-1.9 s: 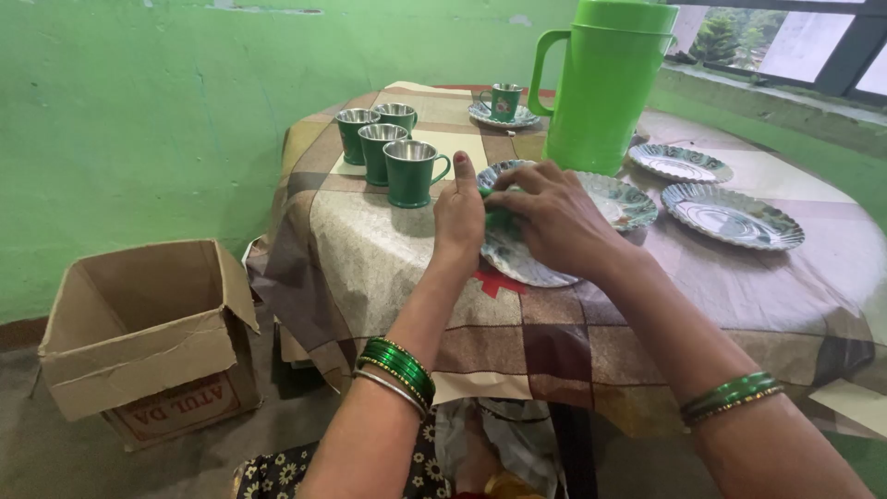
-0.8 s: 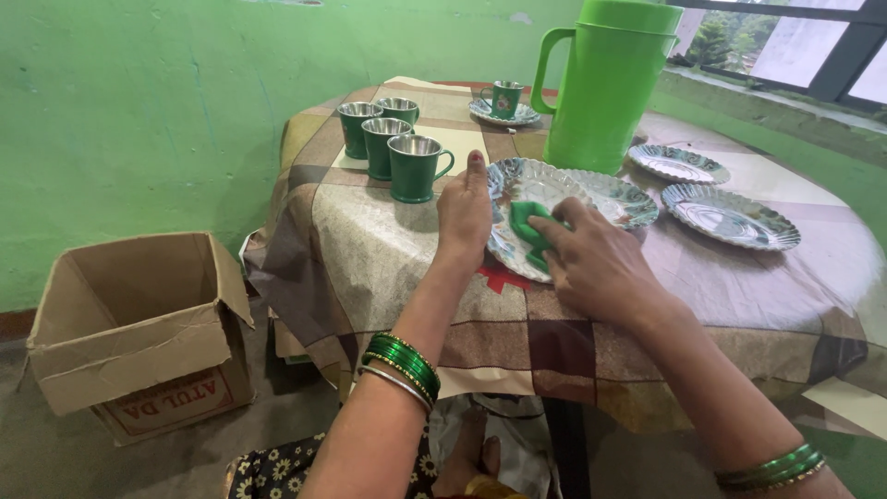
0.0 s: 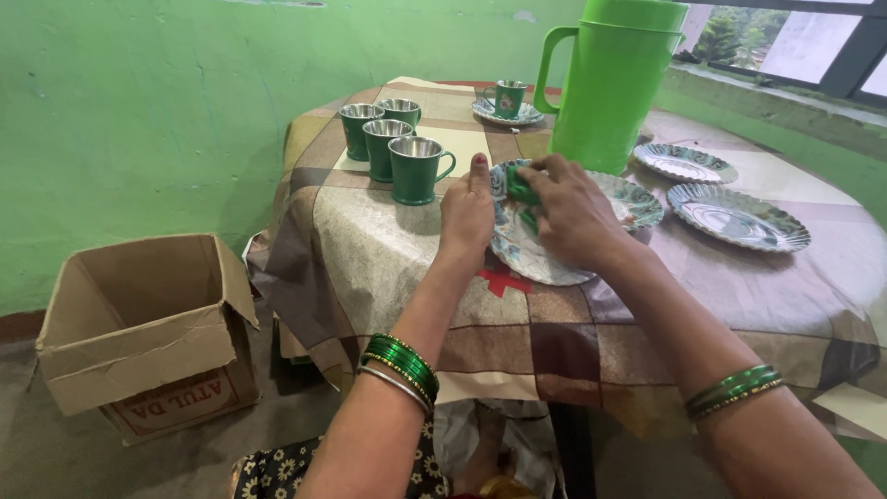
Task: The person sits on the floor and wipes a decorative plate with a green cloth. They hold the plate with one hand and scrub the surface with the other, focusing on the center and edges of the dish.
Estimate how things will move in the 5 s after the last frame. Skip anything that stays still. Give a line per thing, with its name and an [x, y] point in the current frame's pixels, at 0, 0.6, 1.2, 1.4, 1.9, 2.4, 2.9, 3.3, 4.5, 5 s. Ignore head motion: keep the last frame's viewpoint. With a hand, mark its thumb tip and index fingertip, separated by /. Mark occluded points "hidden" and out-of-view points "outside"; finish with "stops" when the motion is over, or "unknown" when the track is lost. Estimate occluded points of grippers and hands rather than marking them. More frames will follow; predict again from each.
green cloth: [523, 194] [532, 247] [516, 191] [536, 182] [574, 247] [508, 232] [544, 201] [531, 249] [494, 145] [488, 145]
floral scalloped plate: [543, 223] [549, 219] [547, 227] [552, 223] [547, 220] [540, 224] [544, 225] [544, 221] [484, 148] [483, 138]
left hand: [478, 154]/[502, 191] [485, 165]/[500, 180] [493, 169]/[500, 179] [492, 172]/[502, 181] [485, 171]/[502, 181] [465, 151]/[495, 204] [486, 170]/[503, 189] [477, 176]/[496, 186] [447, 161]/[487, 181] [451, 166]/[487, 181]
right hand: [532, 216]/[521, 169] [563, 273]/[533, 262] [519, 192]/[506, 193] [558, 203]/[537, 186] [593, 254]/[579, 254] [523, 235]/[498, 230] [563, 229]/[551, 193] [530, 293]/[543, 241] [518, 159]/[508, 143] [512, 148]/[501, 145]

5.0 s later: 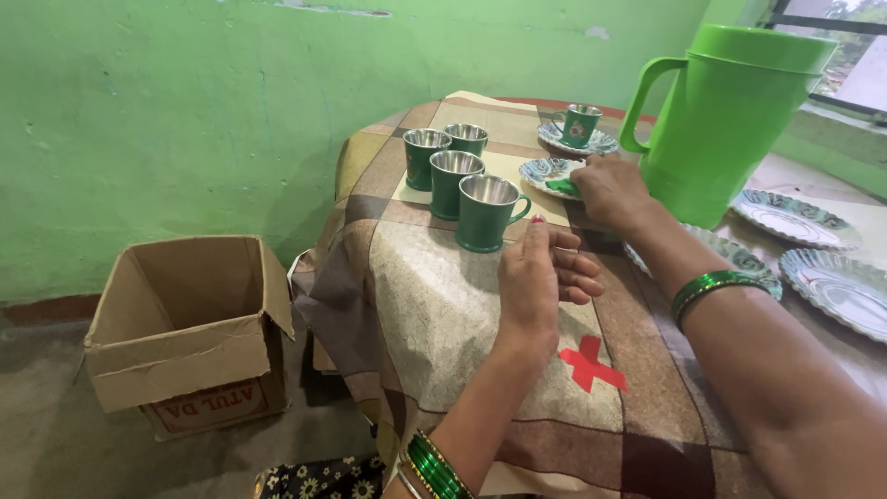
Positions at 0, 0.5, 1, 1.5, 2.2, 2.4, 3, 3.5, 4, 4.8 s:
green cloth: [563, 186] [677, 247] [657, 283] [615, 310] [605, 274] [643, 309] [651, 320] [654, 318] [633, 306] [659, 256]
floral scalloped plate: [560, 179] [580, 184] [580, 184] [580, 184] [580, 184] [580, 184] [571, 179] [564, 175] [572, 179] [572, 179]
floral scalloped plate: [707, 263] [696, 263] [660, 260] [629, 266] [627, 286] [623, 293] [643, 313] [641, 312] [632, 294] [637, 300]
left hand: [534, 222]/[574, 242] [542, 221]/[578, 245] [561, 224]/[583, 246] [561, 238]/[576, 236] [580, 238]/[581, 253] [594, 266]/[576, 253] [586, 273]/[575, 247] [589, 273]/[576, 246] [588, 245]/[585, 251] [593, 236]/[605, 251]
right hand: [591, 192]/[577, 187] [660, 280]/[687, 260] [678, 312]/[685, 300] [613, 355]/[625, 313] [615, 311]/[603, 285] [671, 220]/[634, 237] [608, 216]/[596, 197] [624, 198]/[610, 178] [630, 340]/[622, 303] [661, 285]/[651, 252]

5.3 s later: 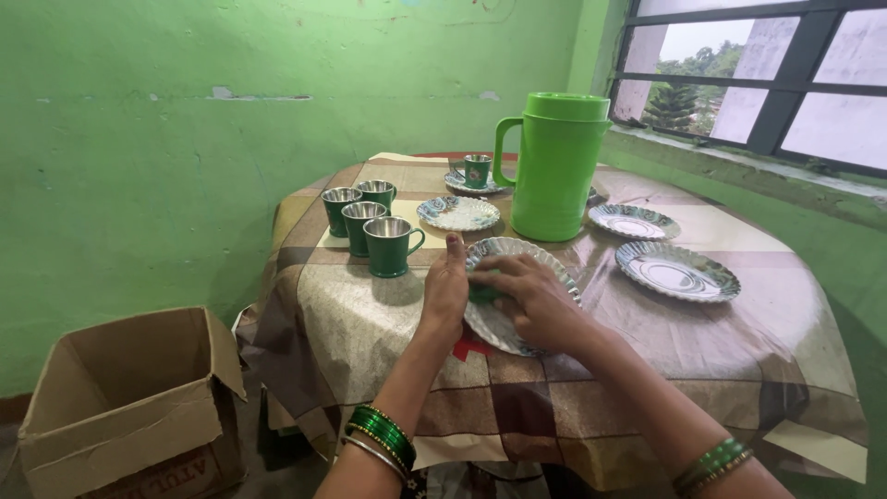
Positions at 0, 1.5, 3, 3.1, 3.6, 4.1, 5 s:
green cloth: [484, 288] [492, 324] [475, 311] [488, 325] [487, 280] [513, 264] [497, 298]
left hand: [448, 240]/[473, 254] [462, 252]/[479, 259] [455, 250]/[470, 244] [457, 252]/[469, 243] [456, 247]/[472, 244] [463, 263]/[465, 248] [457, 243]/[472, 247]
right hand: [501, 303]/[470, 281] [514, 345]/[500, 333] [493, 318]/[475, 320] [509, 327]/[489, 336] [508, 298]/[497, 287] [536, 281]/[518, 265] [519, 319]/[504, 303]

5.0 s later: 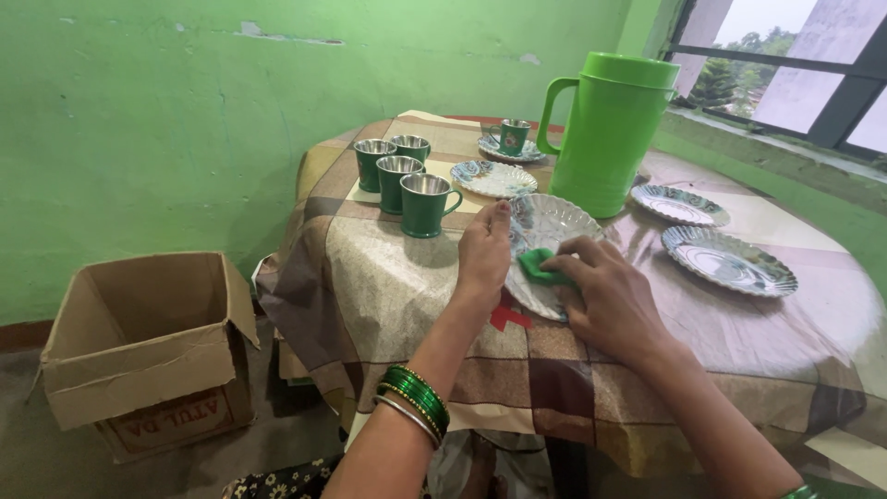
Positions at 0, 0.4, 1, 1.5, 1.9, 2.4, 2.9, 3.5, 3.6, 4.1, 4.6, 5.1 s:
green cloth: [541, 266] [546, 222] [576, 302] [519, 297] [585, 312] [531, 296] [553, 229] [605, 190] [592, 193] [570, 207] [549, 213] [549, 210]
floral scalloped plate: [557, 256] [554, 258] [556, 261] [562, 261] [565, 268] [560, 267] [560, 269] [566, 224] [562, 225] [548, 221] [564, 229] [557, 231]
left hand: [504, 203]/[517, 211] [499, 200]/[518, 208] [509, 207]/[524, 210] [503, 213]/[518, 213] [509, 213]/[521, 212] [504, 210]/[524, 219] [511, 211]/[526, 218] [526, 195]/[535, 197] [517, 193]/[531, 194] [510, 207]/[519, 188] [519, 194]/[543, 192] [514, 189]/[537, 191]
right hand: [563, 290]/[548, 272] [558, 252]/[548, 222] [607, 301]/[582, 308] [531, 319]/[522, 295] [614, 337]/[596, 322] [559, 299]/[540, 292] [556, 249]/[549, 227] [587, 211]/[603, 183] [577, 213]/[590, 188] [572, 222]/[579, 210] [540, 247]/[547, 192] [545, 245]/[543, 203]

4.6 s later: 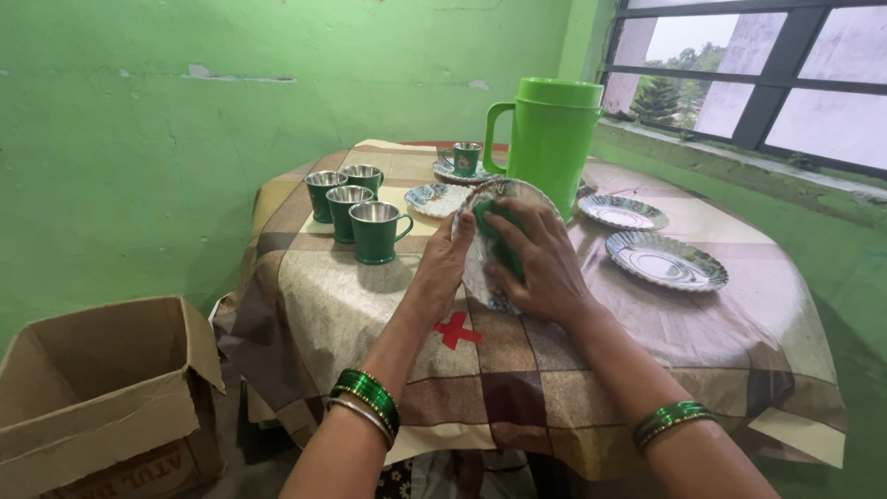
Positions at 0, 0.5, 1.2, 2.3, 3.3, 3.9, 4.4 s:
green cloth: [495, 231] [495, 228] [514, 219] [489, 224] [513, 229] [481, 252] [498, 215]
left hand: [463, 216]/[488, 212] [458, 211]/[484, 211] [451, 207]/[475, 207] [438, 206]/[476, 219] [445, 208]/[472, 212] [431, 206]/[465, 217] [440, 205]/[483, 214]
right hand: [490, 265]/[490, 211] [495, 262]/[489, 222] [529, 249]/[521, 221] [496, 259]/[486, 202] [533, 263]/[511, 233] [501, 260]/[474, 256] [519, 246]/[499, 205]

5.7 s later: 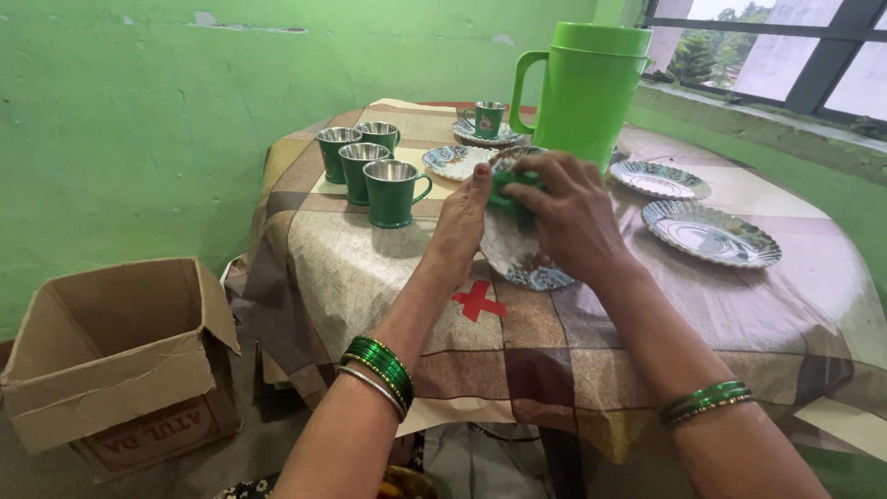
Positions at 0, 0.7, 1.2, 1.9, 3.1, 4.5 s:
green cloth: [511, 190] [542, 208] [520, 242] [528, 226] [530, 216] [530, 223]
floral scalloped plate: [532, 219] [528, 224] [522, 229] [526, 229] [533, 241] [534, 242]
left hand: [478, 170]/[513, 180] [474, 173]/[503, 181] [468, 172]/[489, 184] [470, 174]/[487, 186] [472, 175]/[502, 200] [471, 181]/[507, 205]
right hand: [520, 211]/[506, 199] [544, 240]/[552, 205] [526, 266]/[520, 235] [536, 249]/[531, 224] [524, 239]/[532, 212] [535, 214]/[530, 197]

